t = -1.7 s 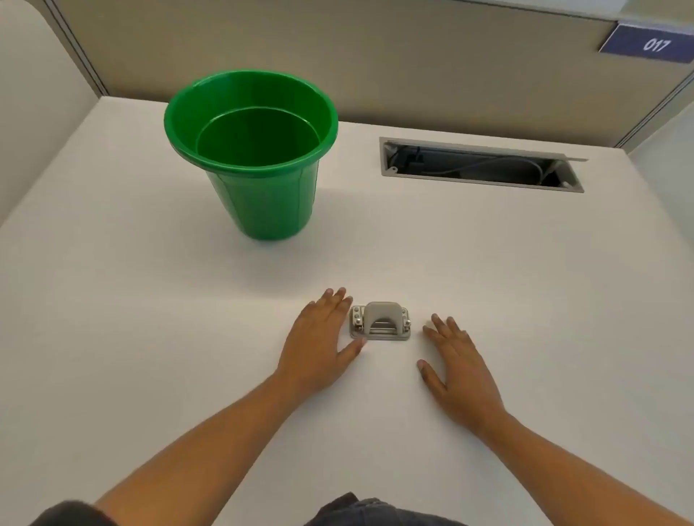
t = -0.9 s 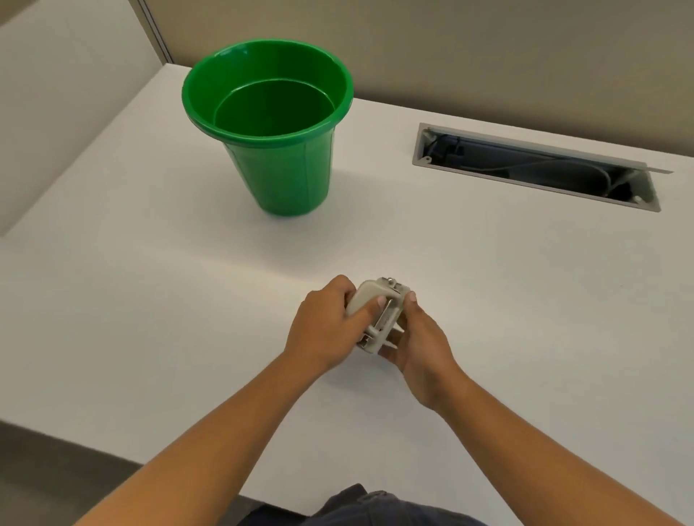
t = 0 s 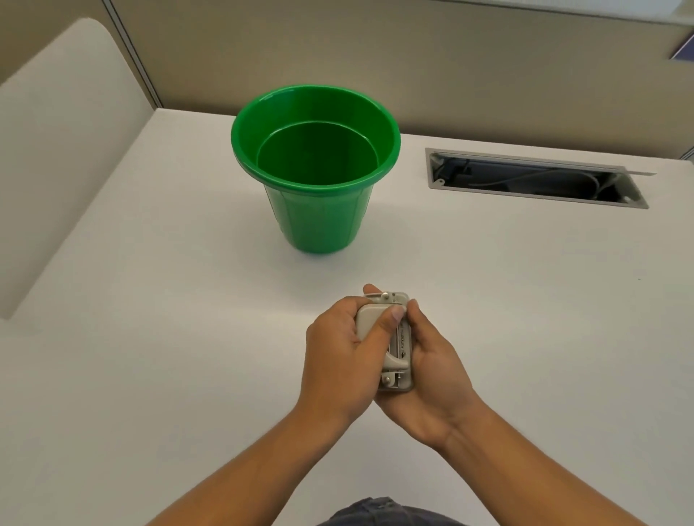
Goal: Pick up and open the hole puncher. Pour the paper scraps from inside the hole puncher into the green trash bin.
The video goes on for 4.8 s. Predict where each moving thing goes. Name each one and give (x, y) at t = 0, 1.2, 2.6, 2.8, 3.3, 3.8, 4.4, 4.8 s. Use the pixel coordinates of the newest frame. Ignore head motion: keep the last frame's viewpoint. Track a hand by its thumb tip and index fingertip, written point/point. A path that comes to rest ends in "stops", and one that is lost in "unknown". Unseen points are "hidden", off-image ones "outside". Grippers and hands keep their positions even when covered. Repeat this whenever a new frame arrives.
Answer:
gray metal hole puncher: (386, 341) (358, 328) (344, 313) (353, 315) (352, 318) (338, 307) (317, 305) (313, 303)
translucent plastic puncher tray: hidden hidden hidden hidden (374, 321) (373, 313) (375, 308) (374, 304)
left hand: (397, 304)/(395, 312) (357, 286)/(362, 296) (343, 268)/(346, 284) (354, 272)/(357, 287) (319, 258)/(348, 287) (295, 254)/(334, 264) (290, 266)/(322, 271) (286, 269)/(323, 272)
right hand: (403, 303)/(366, 292) (381, 288)/(336, 285) (365, 334)/(320, 291) (375, 287)/(329, 286) (375, 292)/(334, 286) (385, 285)/(336, 285) (396, 281)/(350, 278) (391, 278)/(345, 274)

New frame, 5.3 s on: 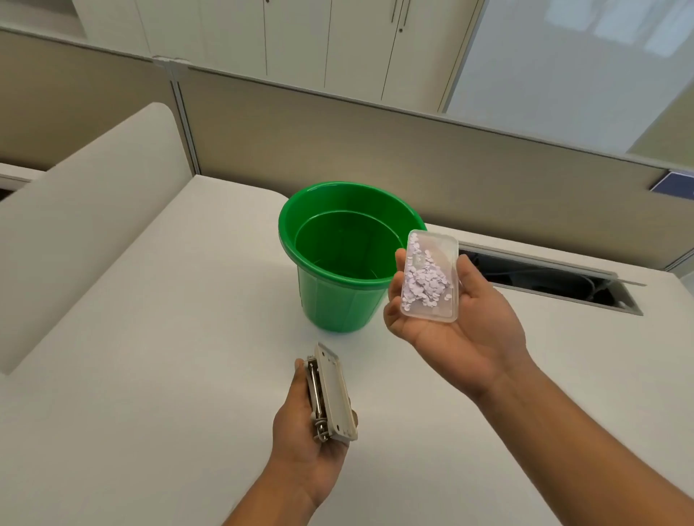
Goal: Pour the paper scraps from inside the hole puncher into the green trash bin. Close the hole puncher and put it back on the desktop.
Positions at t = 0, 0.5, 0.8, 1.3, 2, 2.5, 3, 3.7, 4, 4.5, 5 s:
gray metal hole puncher: (330, 395) (324, 395) (320, 395) (324, 396) (321, 394) (331, 391) (369, 411) (486, 484) (537, 493) (552, 495) (562, 477)
translucent plastic puncher tray: (430, 275) (365, 208) (351, 210) (346, 225) (364, 225) (404, 200) (419, 402) hidden hidden hidden hidden
white paper scraps: (426, 280) (366, 245) (342, 272) (342, 272) (342, 272) hidden hidden hidden hidden hidden hidden
left hand: (307, 359)/(335, 363) (297, 356)/(325, 366) (293, 356)/(321, 368) (294, 356)/(326, 366) (291, 354)/(323, 365) (304, 351)/(332, 357) (340, 359)/(379, 376) (467, 418)/(470, 457) (488, 433)/(499, 465) (529, 469)/(550, 487) (539, 447)/(556, 465)
right hand: (450, 258)/(401, 249) (359, 194)/(355, 206) (349, 206)/(347, 208) (343, 216)/(342, 217) (349, 219)/(349, 195) (418, 176)/(382, 189) (433, 373)/(399, 356) (503, 459)/(455, 451) (556, 471)/(508, 460) (553, 469)/(537, 476) (562, 457)/(553, 473)

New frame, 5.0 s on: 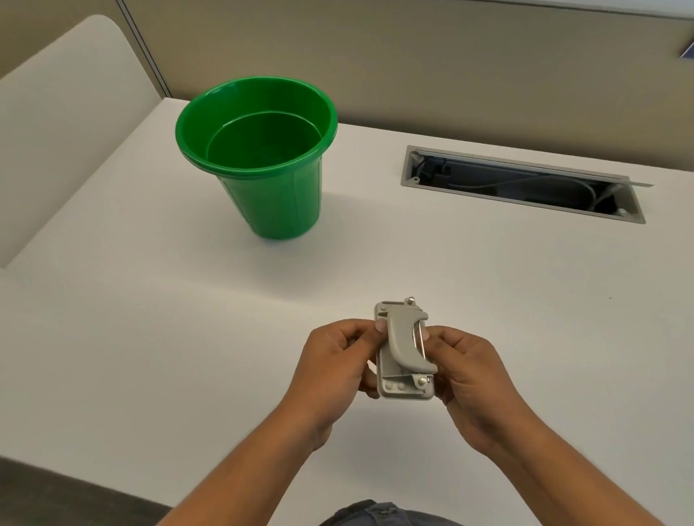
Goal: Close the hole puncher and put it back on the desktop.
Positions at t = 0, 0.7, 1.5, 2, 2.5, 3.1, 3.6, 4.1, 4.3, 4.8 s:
gray metal hole puncher: (406, 349) (398, 352) (380, 353) (386, 338) (360, 328) stops
left hand: (384, 321)/(402, 339) (370, 341)/(391, 344) (346, 324)/(348, 323) (347, 320)/(352, 339) (325, 317)/(332, 331) (331, 320)/(335, 333) (336, 309)/(337, 321) (335, 311)/(335, 322) stops
right hand: (414, 333)/(402, 347) (424, 354)/(405, 331) (408, 332)/(395, 339) (415, 326)/(402, 334) (388, 355)/(378, 320) (384, 346)/(380, 318) (385, 336)/(389, 322) (385, 337)/(388, 329) stops

